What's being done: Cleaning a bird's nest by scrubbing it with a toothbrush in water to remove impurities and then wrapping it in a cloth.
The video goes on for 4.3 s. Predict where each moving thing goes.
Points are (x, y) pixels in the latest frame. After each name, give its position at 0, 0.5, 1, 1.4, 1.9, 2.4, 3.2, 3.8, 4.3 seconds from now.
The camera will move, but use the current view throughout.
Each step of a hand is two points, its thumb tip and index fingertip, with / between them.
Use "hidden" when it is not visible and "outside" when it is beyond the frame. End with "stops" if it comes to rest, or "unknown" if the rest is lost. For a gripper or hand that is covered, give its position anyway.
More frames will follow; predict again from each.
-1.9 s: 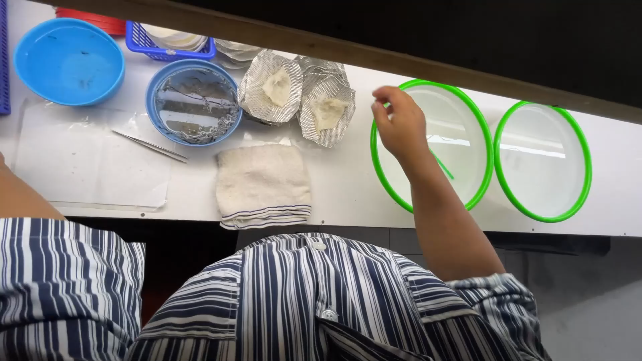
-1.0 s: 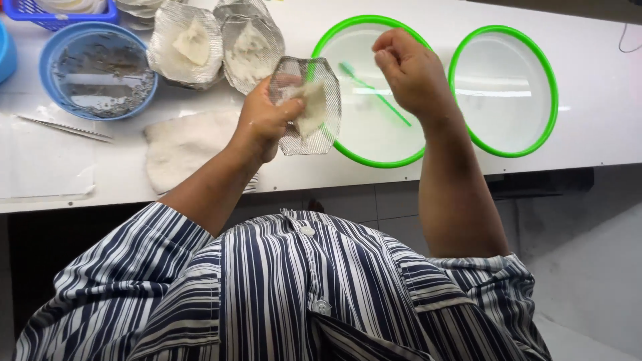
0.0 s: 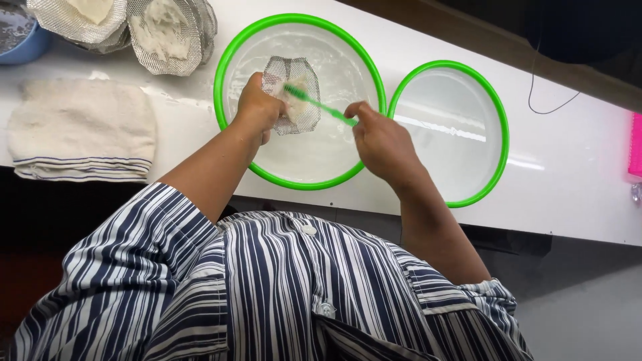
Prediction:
silver wire mesh holder: (292, 95) (294, 100) (301, 100) (308, 105) (310, 116) (301, 112) (296, 102) (293, 98) (292, 92)
off-white bird's nest: (296, 101) (295, 105) (299, 104) (308, 113) (311, 121) (302, 117) (296, 107) (296, 103) (295, 90)
green toothbrush: (323, 106) (317, 111) (343, 102) (337, 114) (349, 78) (317, 51) (322, 108) (325, 111) (326, 112)
left hand: (282, 113)/(263, 79) (280, 118)/(275, 87) (273, 111)/(289, 57) (301, 98)/(308, 104) (300, 102)/(310, 114) (289, 118)/(301, 109) (278, 112)/(294, 88) (274, 113)/(268, 62) (282, 102)/(277, 74)
right hand: (359, 129)/(349, 116) (349, 130)/(338, 118) (377, 123)/(362, 121) (371, 133)/(357, 125) (365, 112)/(360, 99) (330, 85)/(334, 81) (349, 125)/(339, 114) (357, 129)/(345, 117) (354, 130)/(345, 119)

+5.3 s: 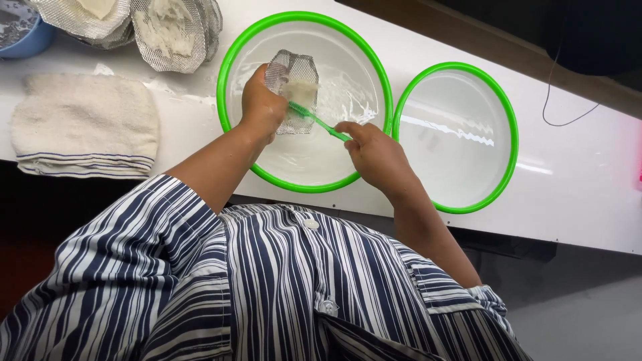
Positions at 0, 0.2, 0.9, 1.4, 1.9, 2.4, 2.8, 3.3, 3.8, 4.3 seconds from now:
silver wire mesh holder: (293, 90) (293, 90) (292, 91) (294, 90) (293, 95) (294, 94) (297, 94) (298, 98) (310, 97) (304, 95)
off-white bird's nest: (300, 97) (300, 96) (297, 93) (299, 93) (296, 102) (296, 101) (301, 101) (301, 106) (310, 105) (310, 106)
green toothbrush: (322, 123) (322, 120) (325, 119) (323, 117) (336, 104) (337, 106) (329, 120) (323, 117) (335, 102) (326, 124)
left hand: (281, 101)/(273, 64) (277, 104)/(266, 64) (275, 106)/(264, 64) (277, 103)/(271, 65) (280, 109)/(263, 69) (279, 108)/(263, 67) (288, 111)/(280, 77) (287, 111)/(283, 82) (290, 107)/(296, 74) (284, 108)/(291, 78)
right hand: (353, 143)/(338, 131) (351, 140)/(337, 127) (357, 138)/(343, 126) (354, 137)/(340, 123) (373, 122)/(357, 111) (373, 126)/(358, 113) (363, 134)/(350, 122) (353, 135)/(342, 122) (367, 130)/(353, 115) (354, 144)/(343, 131)

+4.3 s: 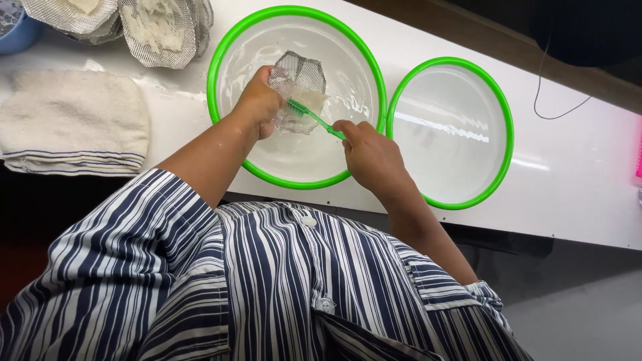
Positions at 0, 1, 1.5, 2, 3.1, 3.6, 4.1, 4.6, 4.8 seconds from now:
green toothbrush: (320, 120) (339, 92) (325, 106) (332, 95) (328, 127) (328, 111) (344, 101) (340, 96) (344, 93)
left hand: (278, 104)/(285, 75) (287, 106)/(279, 76) (286, 110)/(279, 74) (285, 107)/(279, 73) (274, 106)/(295, 74) (291, 114)/(298, 79) (283, 120)/(284, 84) stops
right hand: (349, 141)/(338, 128) (370, 122)/(360, 104) (354, 126)/(343, 113) (363, 123)/(351, 106) (365, 143)/(346, 132) (360, 130)/(348, 116) (371, 123)/(360, 108) stops

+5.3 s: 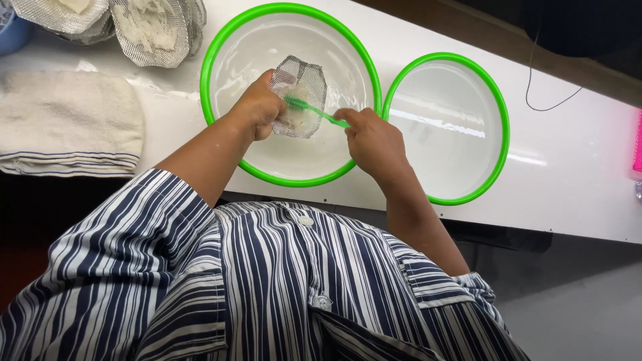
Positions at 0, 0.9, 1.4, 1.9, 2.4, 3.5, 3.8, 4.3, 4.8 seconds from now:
silver wire mesh holder: (299, 96) (294, 96) (305, 110) (287, 93) (292, 92) (264, 66) (275, 69) (281, 76) (283, 77)
off-white bird's nest: (298, 106) (290, 105) (301, 115) (322, 97) (293, 93) (268, 76) (276, 79) (282, 84) (281, 86)
green toothbrush: (321, 113) (315, 144) (315, 144) (315, 144) (315, 144) (309, 107) (328, 75) (303, 102) (314, 92)
left hand: (285, 117)/(288, 79) (269, 49)/(283, 58) (274, 46)/(301, 55) (279, 96)/(283, 63) (285, 100)/(289, 71) (261, 95)/(247, 61) (265, 96)/(240, 59) (266, 102)/(249, 61) (264, 102)/(258, 63)
right hand: (351, 129)/(337, 118) (341, 131)/(345, 92) (309, 134)/(286, 113) (327, 91)/(316, 81) (283, 105)/(290, 88) (314, 115)/(316, 127) (349, 118)/(344, 112) (336, 118)/(316, 105) (347, 111)/(328, 98)

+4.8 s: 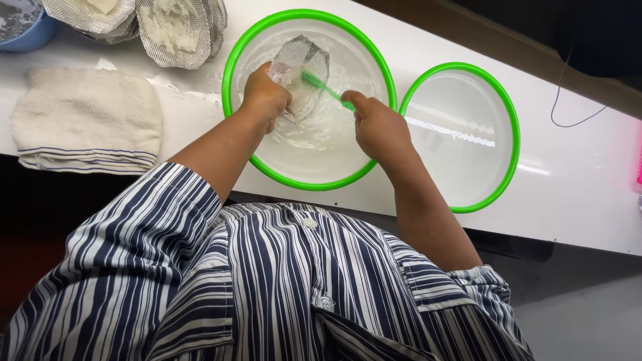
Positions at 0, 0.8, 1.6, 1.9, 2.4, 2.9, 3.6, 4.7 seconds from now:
silver wire mesh holder: (300, 77) (298, 70) (293, 61) (295, 65) (300, 72) (301, 75) (303, 78) (329, 104)
off-white bird's nest: (298, 86) (299, 80) (297, 72) (297, 75) (299, 82) (301, 88) (302, 90) (337, 102)
green toothbrush: (332, 93) (352, 81) (315, 112) (311, 106) (334, 90) (321, 82) (316, 95) (354, 51)
left hand: (281, 101)/(275, 63) (285, 100)/(267, 58) (285, 95)/(262, 50) (287, 100)/(261, 54) (287, 100)/(280, 59) (289, 79)/(281, 68) (294, 84)/(285, 71) (294, 67)/(306, 56)
right hand: (363, 113)/(345, 99) (383, 110)/(365, 96) (337, 139)/(326, 123) (331, 133)/(321, 114) (357, 120)/(346, 102) (341, 114)/(330, 93) (338, 120)/(326, 103) (362, 97)/(350, 71)

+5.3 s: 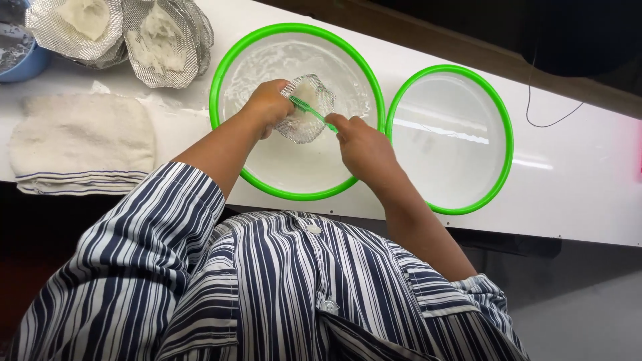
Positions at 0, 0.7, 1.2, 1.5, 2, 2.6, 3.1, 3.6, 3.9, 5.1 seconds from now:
silver wire mesh holder: (304, 108) (301, 106) (298, 104) (295, 101) stops
off-white bird's nest: (305, 102) (301, 101) (298, 99) (297, 95) stops
green toothbrush: (317, 114) (323, 96) (331, 93) (329, 93) (326, 99) (325, 107) (328, 103) (327, 115) (323, 115) (337, 97)
left hand: (290, 115)/(294, 91) (285, 111)/(287, 89) (283, 116)/(289, 84) (280, 114)/(283, 80) (281, 104)/(282, 72) (283, 106)/(282, 71) (279, 110)/(283, 77) stops
right hand: (341, 135)/(329, 120) (344, 122)/(333, 105) (353, 119)/(343, 102) (352, 119)/(341, 102) (349, 123)/(338, 105) (351, 132)/(339, 114) (351, 131)/(341, 111) (353, 136)/(340, 120) (350, 137)/(338, 120) (364, 128)/(354, 108)

